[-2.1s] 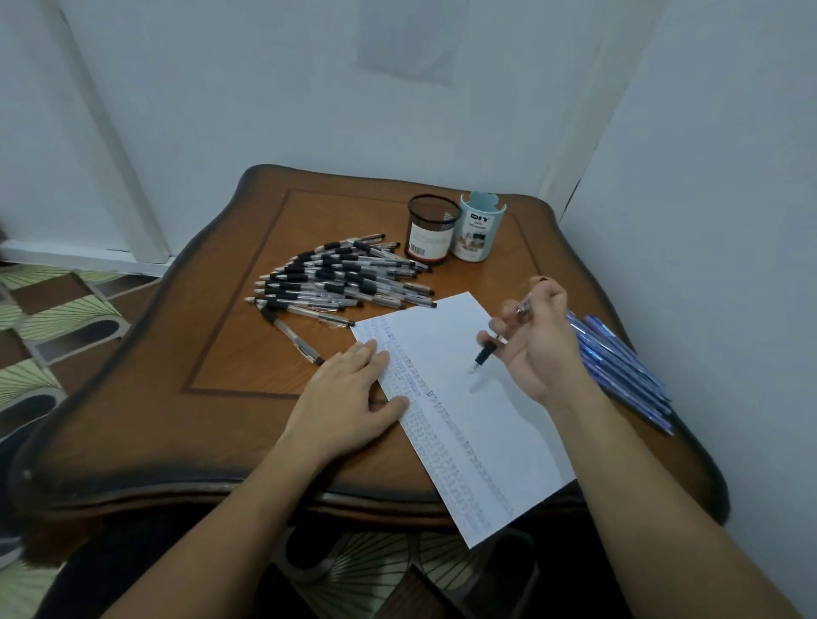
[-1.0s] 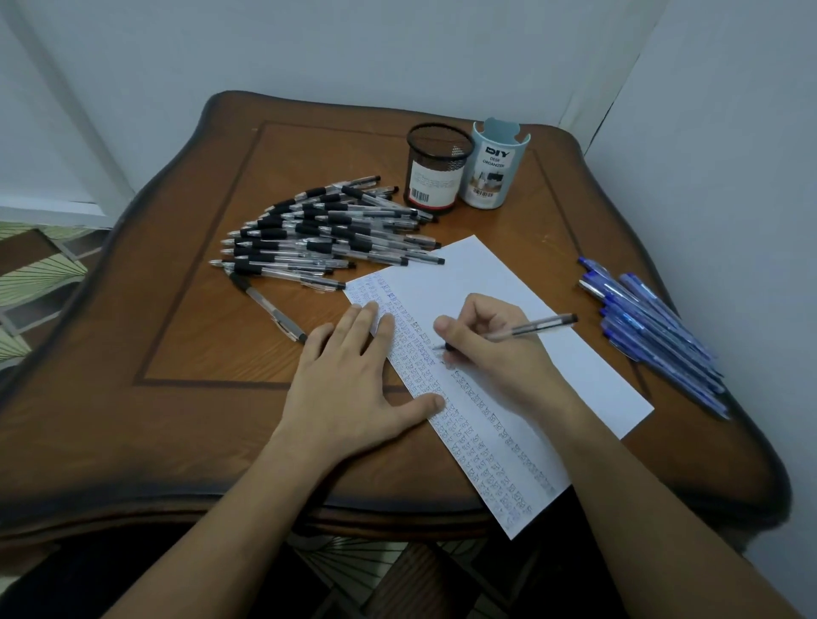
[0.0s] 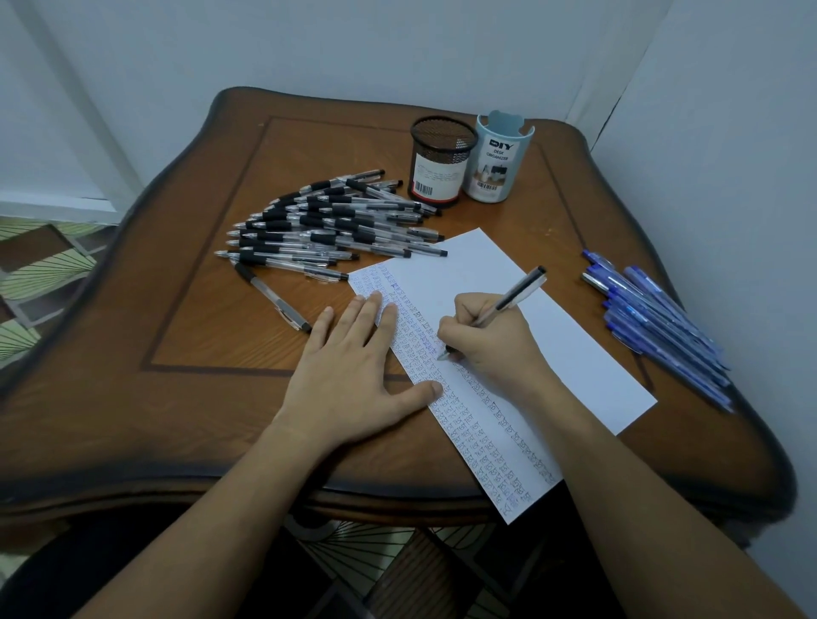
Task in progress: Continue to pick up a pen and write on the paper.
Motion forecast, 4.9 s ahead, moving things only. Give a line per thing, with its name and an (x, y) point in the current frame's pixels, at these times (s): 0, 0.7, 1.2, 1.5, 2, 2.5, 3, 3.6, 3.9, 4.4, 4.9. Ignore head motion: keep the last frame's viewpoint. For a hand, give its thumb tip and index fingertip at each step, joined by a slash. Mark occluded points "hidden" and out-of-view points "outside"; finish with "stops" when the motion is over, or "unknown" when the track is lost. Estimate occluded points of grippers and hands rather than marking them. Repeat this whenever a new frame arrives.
black-grip clear pen: (495, 311) (496, 311) (504, 311) (499, 310) (503, 291) (510, 269) (498, 210) (470, 223) stops
black-grip clear pen: (398, 244) (398, 244) (398, 244) (398, 244) (398, 244) (398, 244) (398, 244) (397, 242) (486, 233) (510, 294) (493, 318)
left hand: (439, 382)/(397, 294) (439, 381)/(397, 294) (439, 381)/(397, 294) (439, 381)/(397, 294) (439, 381)/(397, 293) (438, 384)/(393, 289) (435, 383)/(385, 286) (431, 386)/(385, 286) (429, 386)/(388, 289) (438, 399)/(394, 295) (436, 399)/(396, 296)
right hand: (439, 326)/(480, 334) (440, 326)/(477, 338) (447, 322)/(483, 334) (445, 323)/(482, 335) (504, 251)/(471, 266) (498, 252)/(475, 265) (488, 231)/(490, 210) (440, 245)/(436, 250) (528, 187)/(524, 185) (498, 233)/(468, 238) (439, 293)/(444, 318)

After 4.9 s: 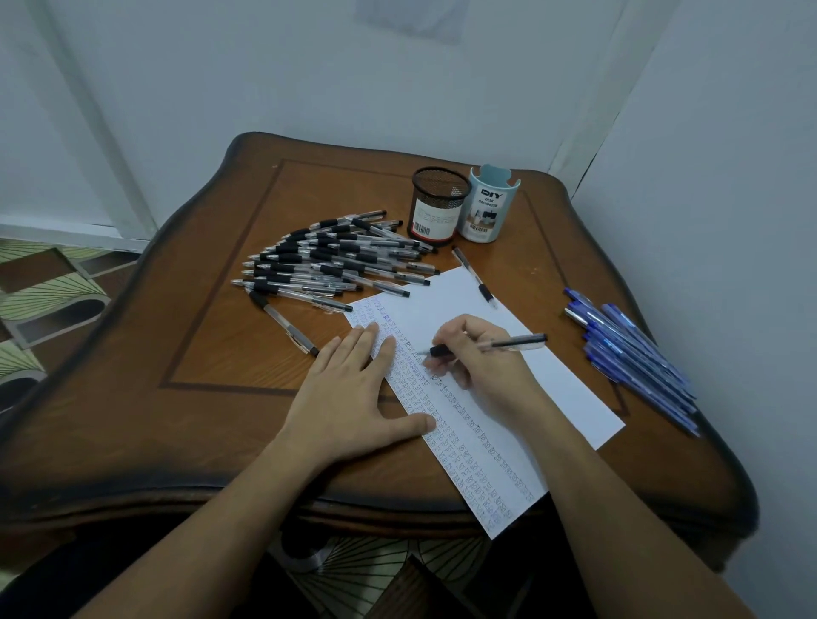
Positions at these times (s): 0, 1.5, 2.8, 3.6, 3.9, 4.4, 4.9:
black-grip clear pen: (485, 346) (482, 348) (480, 326) (474, 263) (483, 270) stops
black-grip clear pen: (366, 281) (366, 281) (366, 281) (366, 281) (370, 281) (455, 260) (504, 310)
right hand: (437, 322)/(441, 345) (432, 356)/(463, 368) (483, 291)/(452, 299) (473, 262)/(460, 255) (393, 295)/(392, 287) (497, 239)/(488, 241) (499, 243)/(488, 240)

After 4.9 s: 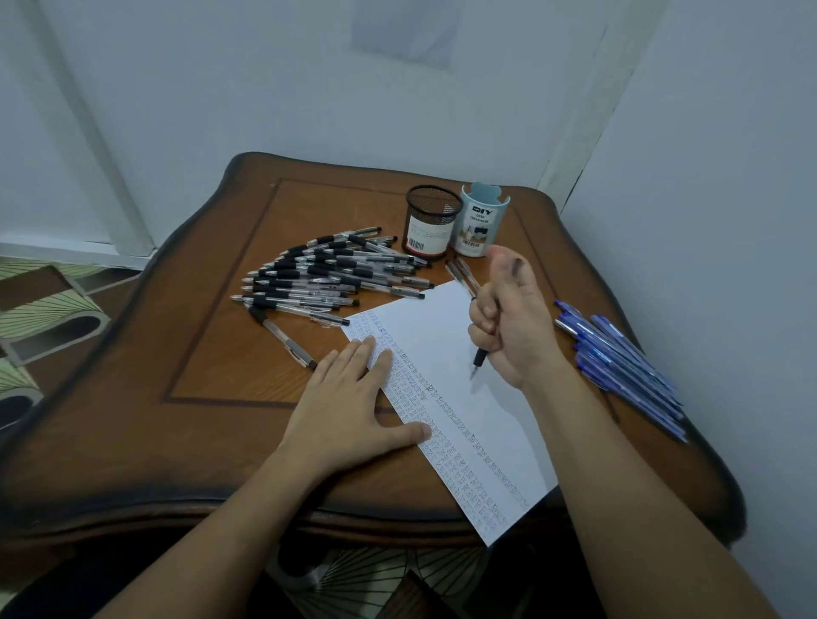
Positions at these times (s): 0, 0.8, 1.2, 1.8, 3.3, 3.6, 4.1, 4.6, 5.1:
black-grip clear pen: (495, 322) (478, 361) (477, 362) (479, 361) (498, 350) (482, 350) (478, 318) (476, 273) hidden
right hand: (489, 258)/(479, 255) (415, 366)/(447, 379) (426, 374)/(459, 384) (430, 371)/(466, 381) (450, 343)/(465, 365) (481, 305)/(453, 319) (468, 284)/(451, 287) (479, 268)/(476, 266) (437, 269)/(430, 273)

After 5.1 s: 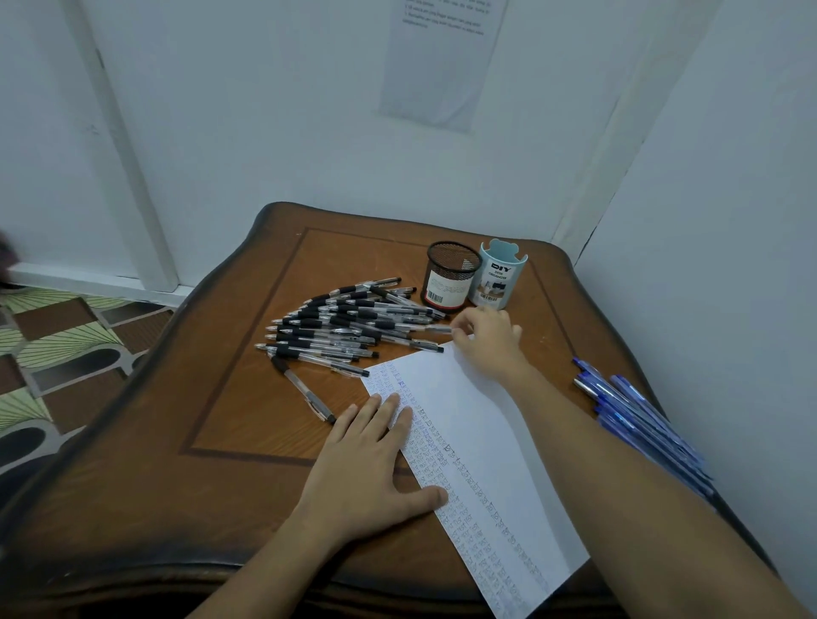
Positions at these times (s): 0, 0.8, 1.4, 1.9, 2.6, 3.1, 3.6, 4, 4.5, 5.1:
black-grip clear pen: (417, 327) (502, 385) (513, 401) (511, 426) (500, 429) (504, 428) (502, 428) (507, 427) (523, 419) (484, 415)
right hand: (456, 325)/(449, 328) (496, 313)/(494, 322) (526, 374)/(499, 399) (441, 425)/(464, 442) (450, 442)/(484, 452) (453, 438)/(484, 451) (452, 436)/(482, 450) (456, 436)/(487, 450) (469, 418)/(492, 435) (483, 376)/(460, 367)

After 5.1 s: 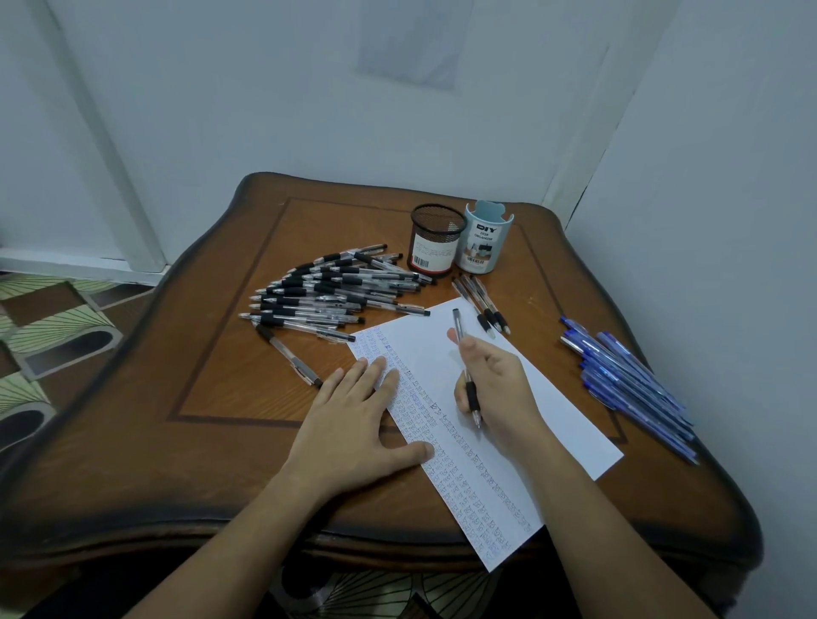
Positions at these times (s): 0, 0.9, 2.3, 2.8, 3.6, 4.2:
black-grip clear pen: (467, 370) (491, 296) hidden (503, 314) stops
black-grip clear pen: (388, 305) (388, 305) (502, 355) (496, 380) (485, 388) (489, 388)
right hand: (465, 332)/(444, 326) (499, 297)/(500, 259) (483, 298)/(468, 300) (442, 358)/(453, 379) (436, 401)/(467, 409) (440, 399)/(468, 411)

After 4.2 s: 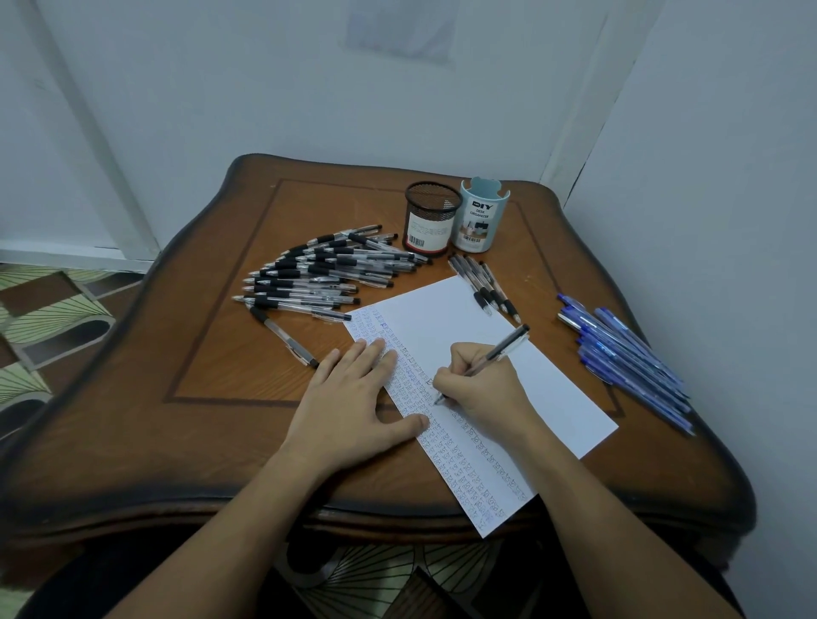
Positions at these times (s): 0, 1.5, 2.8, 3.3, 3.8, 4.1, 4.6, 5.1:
black-grip clear pen: (484, 362) (479, 348) (476, 266) stops
black-grip clear pen: (355, 277) (355, 277) (355, 277) (353, 274) (434, 245) (496, 294) (486, 325) (482, 351)
left hand: (427, 416)/(399, 340) (431, 416)/(400, 339) (428, 411)/(401, 332) (428, 407)/(398, 332) (427, 406)/(398, 334) (420, 401)/(400, 336) (440, 426)/(397, 331) (437, 424)/(397, 334)
right hand: (436, 377)/(464, 387) (484, 305)/(453, 316) (486, 277)/(486, 268) (382, 286)/(376, 279) (469, 227)/(463, 228) (504, 242)/(499, 230) (518, 287)/(463, 318) (415, 357)/(451, 369)

